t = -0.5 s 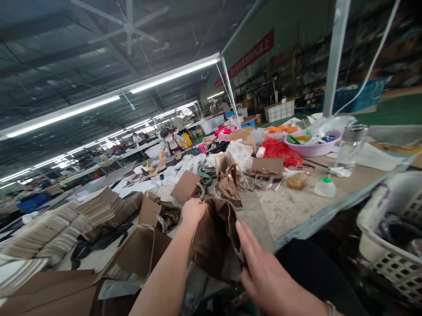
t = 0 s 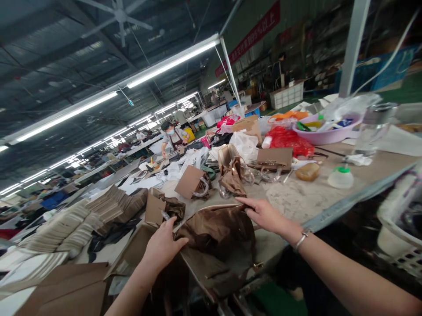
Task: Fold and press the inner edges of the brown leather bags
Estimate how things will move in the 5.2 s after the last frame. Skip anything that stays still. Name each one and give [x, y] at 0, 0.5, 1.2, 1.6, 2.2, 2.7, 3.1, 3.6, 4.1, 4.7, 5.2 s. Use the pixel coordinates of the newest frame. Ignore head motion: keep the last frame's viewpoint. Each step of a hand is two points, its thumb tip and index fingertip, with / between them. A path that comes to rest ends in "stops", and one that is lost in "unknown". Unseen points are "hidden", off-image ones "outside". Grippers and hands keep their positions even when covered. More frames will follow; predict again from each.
brown leather handbag with lining: [219, 250] [218, 254] [215, 252] [215, 254] [220, 249] [219, 260] [219, 253] [220, 253] [220, 253] [228, 255] [226, 254]
left hand: [185, 235]/[181, 226] [217, 220]/[216, 217] [213, 211]/[212, 213] [214, 210]/[212, 213] [213, 208]/[211, 213] [209, 210]/[207, 215] [208, 208]/[206, 213] [208, 209]/[206, 214] [202, 222]/[202, 211] [210, 212]/[208, 216] [207, 211]/[206, 216]
right hand: [248, 209]/[236, 199] [235, 220]/[230, 201] [233, 210]/[229, 210] [227, 212]/[225, 211] [222, 212]/[223, 207] [223, 209]/[231, 213] [221, 211]/[229, 212] [216, 208]/[223, 209] [215, 209]/[221, 209] [225, 213]/[234, 215] [216, 215]/[224, 213]

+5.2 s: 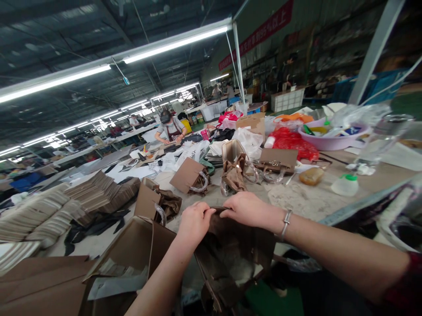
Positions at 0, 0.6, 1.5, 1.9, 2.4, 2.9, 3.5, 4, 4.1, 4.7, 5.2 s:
brown leather handbag with lining: [232, 259] [231, 238] [235, 258] [239, 253] [238, 256] [230, 256] [238, 251] [240, 251] [241, 251] [238, 252] [237, 249]
left hand: [212, 209]/[210, 214] [214, 213]/[213, 209] [213, 211]/[212, 210] [213, 207]/[210, 213] [212, 206]/[210, 211] [198, 218]/[204, 206] [216, 204]/[216, 201] [216, 204]/[216, 208] [216, 203]/[216, 208] [214, 203]/[214, 206] [213, 204]/[214, 202]
right hand: [222, 214]/[231, 213] [221, 210]/[227, 214] [230, 207]/[236, 211] [229, 208]/[236, 212] [220, 207]/[227, 208] [227, 203]/[232, 205] [231, 202]/[235, 204] [230, 201]/[235, 202] [230, 201]/[235, 202] [222, 201]/[227, 201] [223, 199]/[226, 201]

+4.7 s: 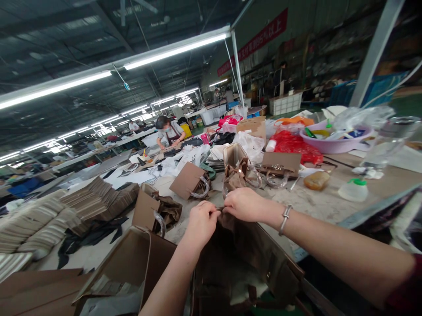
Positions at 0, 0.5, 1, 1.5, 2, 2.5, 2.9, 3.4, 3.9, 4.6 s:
left hand: [216, 212]/[216, 215] [215, 213]/[217, 211] [215, 210]/[215, 214] [214, 209]/[214, 212] [208, 216]/[210, 210] [209, 215]/[209, 215] [205, 216]/[203, 222] [206, 218]/[207, 220] [207, 219]/[211, 221] [210, 216]/[212, 217]
right hand: [225, 209]/[230, 210] [226, 208]/[229, 209] [227, 208]/[231, 209] [225, 208]/[225, 207] [224, 206]/[226, 208] [224, 206]/[227, 207] [225, 210]/[221, 206] [217, 217]/[218, 215] [221, 214]/[222, 219] [217, 213]/[219, 217]

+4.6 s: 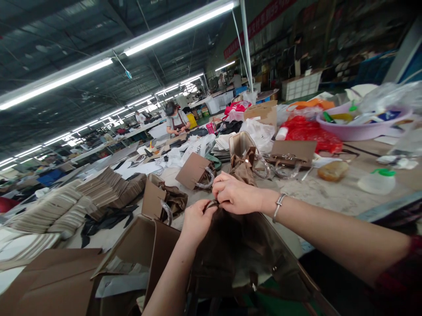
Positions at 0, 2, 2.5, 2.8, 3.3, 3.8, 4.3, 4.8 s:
brown leather handbag with lining: [243, 262] [235, 260] [240, 261] [240, 259] [240, 258] [240, 255] [241, 254] [242, 249]
right hand: [221, 204]/[223, 208] [214, 202]/[216, 200] [218, 200]/[220, 201] stops

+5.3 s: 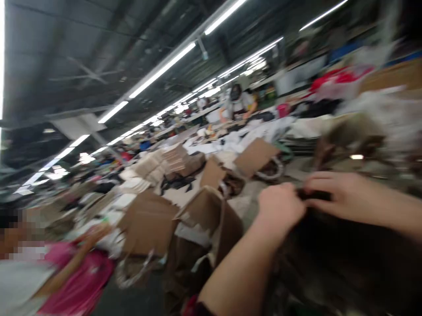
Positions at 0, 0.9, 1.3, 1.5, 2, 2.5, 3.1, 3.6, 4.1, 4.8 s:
brown leather handbag with lining: [343, 263] [387, 288] [367, 287] [371, 288] [359, 286] [358, 282] [367, 282] [370, 280] [369, 281] [360, 282]
left hand: [295, 198]/[289, 199] [291, 203]/[288, 206] [289, 203]/[290, 194] [289, 201]/[292, 194] [291, 199]/[293, 196] [289, 197]/[292, 197] [301, 198]/[306, 193] [306, 196]/[307, 197] [301, 195]/[309, 199] [304, 202]/[295, 191]
right hand: [260, 195]/[260, 191] [326, 197]/[321, 194] [318, 203]/[312, 198] [313, 204]/[310, 202] [303, 197]/[306, 200] [304, 195]/[306, 196] [338, 204]/[321, 188] [337, 198]/[321, 189] [320, 201]/[310, 193] [316, 196]/[307, 193]

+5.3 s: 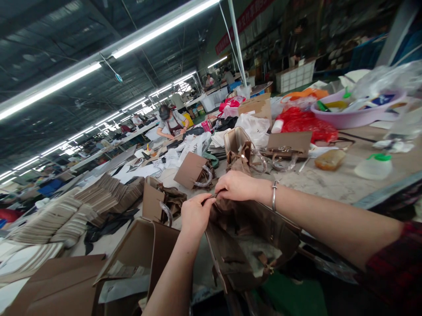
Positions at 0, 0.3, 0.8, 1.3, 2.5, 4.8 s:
brown leather handbag with lining: [251, 243] [252, 244] [245, 247] [249, 244] [252, 243] [235, 260]
left hand: [213, 199]/[213, 195] [212, 199]/[213, 196] [210, 202]/[208, 198] [209, 201]/[210, 201] [209, 199]/[212, 200] [271, 297]/[274, 286]
right hand: [219, 197]/[217, 196] [218, 198]/[215, 196] [219, 194]/[217, 195] [219, 196]/[217, 195] [218, 196]/[223, 195] [255, 252]/[257, 206]

